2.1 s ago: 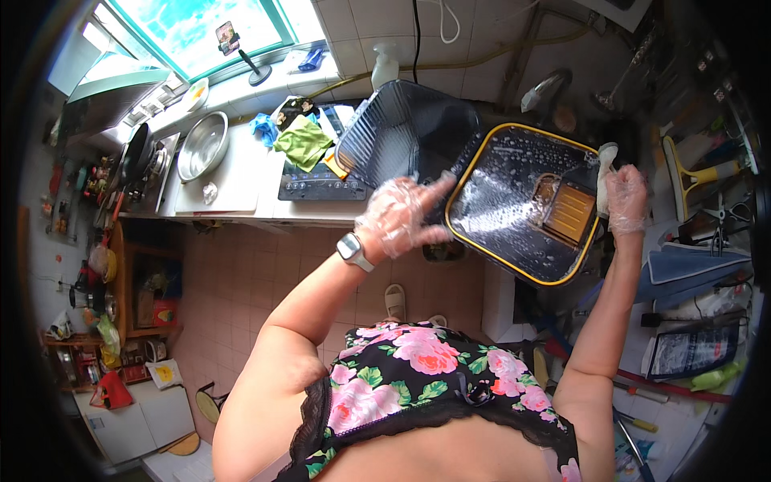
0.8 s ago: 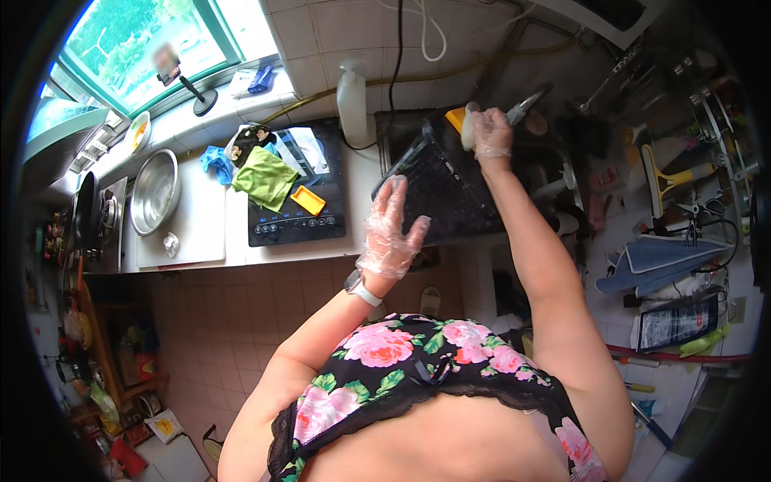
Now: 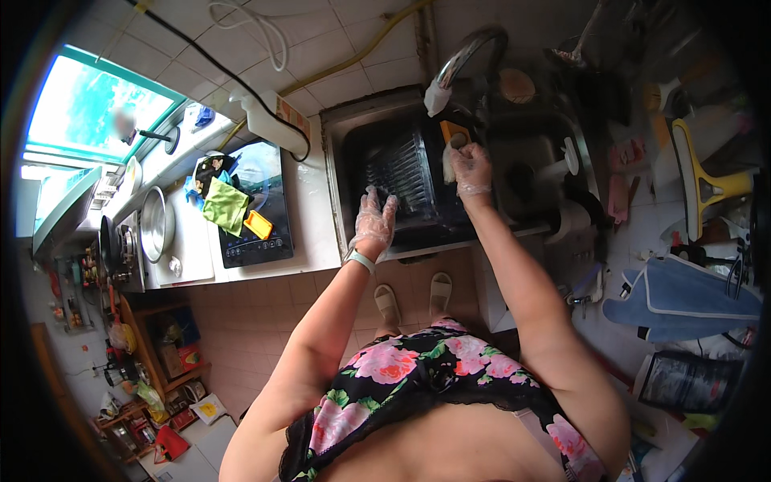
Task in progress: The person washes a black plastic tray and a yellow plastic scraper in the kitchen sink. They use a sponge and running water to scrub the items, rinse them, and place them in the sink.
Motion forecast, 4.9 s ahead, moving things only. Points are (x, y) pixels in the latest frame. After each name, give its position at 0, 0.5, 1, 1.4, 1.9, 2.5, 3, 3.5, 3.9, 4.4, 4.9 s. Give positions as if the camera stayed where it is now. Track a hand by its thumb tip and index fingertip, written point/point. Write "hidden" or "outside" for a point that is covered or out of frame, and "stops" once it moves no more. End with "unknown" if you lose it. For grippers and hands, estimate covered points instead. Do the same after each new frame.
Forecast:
black plastic tray with yellow rim: (441, 169) (443, 176) (398, 181) (398, 178) (397, 188) (390, 173) (403, 173) (411, 178) (415, 176) (401, 174) (404, 171)
large yellow plastic scraper box: (454, 133) (455, 144) (377, 145) stops
pale dishcloth: (449, 163) (484, 172) (427, 149) (398, 191) (371, 133) (373, 169) (363, 197) (366, 207) (367, 202) (448, 173) (431, 116)
left hand: (392, 199)/(371, 192) (416, 188)/(397, 158) (342, 197)/(332, 178) (353, 190)/(342, 170) (368, 210)/(363, 198) (356, 209)/(349, 194) (361, 207)/(356, 195) (362, 205)/(361, 195) (367, 204)/(366, 195) (363, 202)/(337, 169) (414, 197)/(400, 157)
right hand: (450, 153)/(458, 156) (486, 166)/(486, 159) (427, 173)/(427, 159) (406, 205)/(399, 191) (374, 142)/(381, 140) (387, 190)/(383, 190) (387, 216)/(376, 212) (389, 230)/(372, 226) (385, 226)/(373, 224) (468, 188)/(465, 174) (442, 147)/(444, 123)

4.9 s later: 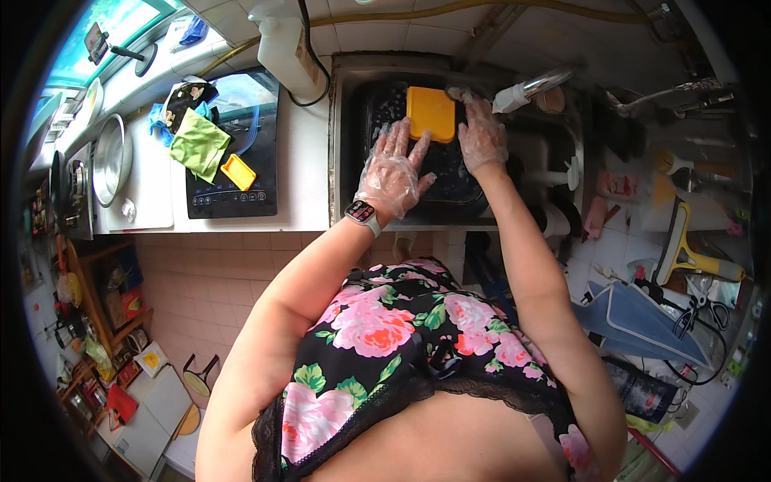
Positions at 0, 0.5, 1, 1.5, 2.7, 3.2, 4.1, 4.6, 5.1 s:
pale dishcloth: (460, 94) (453, 90) (410, 82) (416, 80) (444, 88) (489, 128) (471, 166) stops
left hand: (430, 175)/(428, 131) (428, 179)/(426, 134) (430, 179)/(428, 135) (429, 176)/(428, 134) (430, 177)/(430, 134) (376, 116)/(372, 90) (439, 167)/(453, 118) (395, 129)/(398, 119) (411, 144)/(413, 134)
right hand: (462, 128)/(470, 105) (459, 114)/(458, 97) (412, 90)/(404, 82) (415, 83)/(412, 78) (454, 96)/(446, 90) (487, 134)/(489, 128) (459, 177)/(473, 157) (454, 177)/(465, 161) (459, 176)/(470, 156)

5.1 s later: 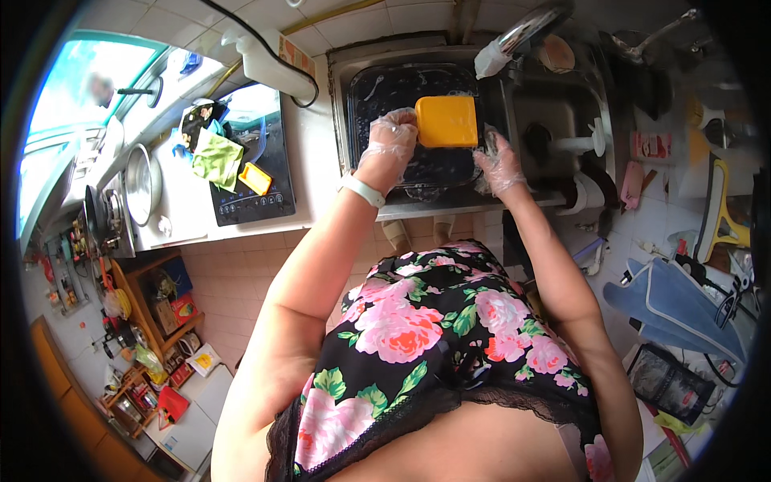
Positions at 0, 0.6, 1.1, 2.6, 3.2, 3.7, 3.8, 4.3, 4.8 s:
large yellow plastic scraper box: (447, 122) (448, 120) (486, 114) (462, 128) (478, 139) (516, 165) (525, 172) (395, 143) (369, 160)
pale dishcloth: (489, 145) (490, 143) hidden (429, 161) (441, 157) (410, 146) (388, 150) (417, 143) (342, 122)
left hand: (415, 127)/(418, 116) (430, 119)/(419, 118) (477, 110)/(472, 108) (407, 173)/(412, 149) (413, 163)/(425, 137) (394, 154)/(397, 130) (377, 169)/(375, 142) (415, 189)/(424, 150) (361, 157)/(359, 126)
right hand: (474, 154)/(485, 131) (474, 154)/(487, 133) (450, 147)/(467, 128) (453, 154)/(453, 153) (453, 158)/(451, 156) (538, 171)/(532, 162) (548, 182)/(546, 174) (435, 164)/(432, 158) (397, 167)/(405, 164)

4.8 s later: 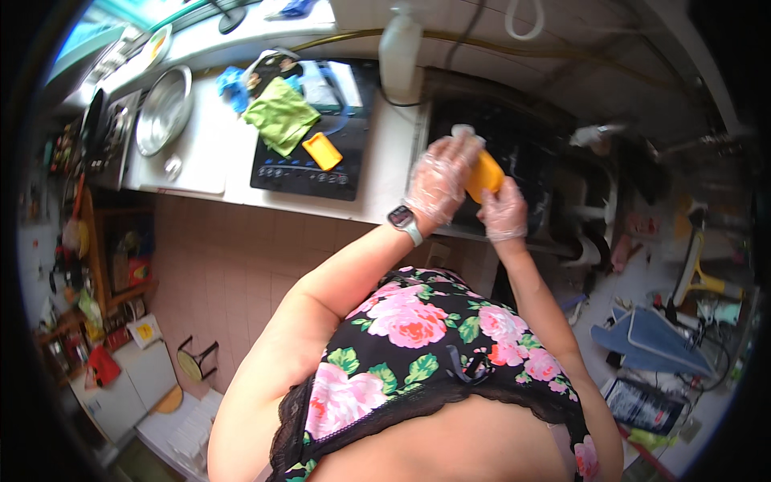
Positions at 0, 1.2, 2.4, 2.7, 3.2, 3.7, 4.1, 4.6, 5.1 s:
large yellow plastic scraper box: (482, 174) (339, 124) stops
pale dishcloth: (464, 134) (509, 175) (513, 138) (534, 164) (557, 151) (569, 162) (554, 161) (555, 171) (558, 171)
left hand: (465, 169)/(480, 144) (493, 189)/(491, 163) unknown
right hand: (483, 188)/(489, 188) (512, 182)/(515, 172) (519, 150)/(511, 139) (548, 157)/(547, 146) (570, 147)/(571, 136) (575, 173)/(570, 160) (560, 171)/(554, 163) (562, 165)/(556, 161) (569, 165)/(561, 160)

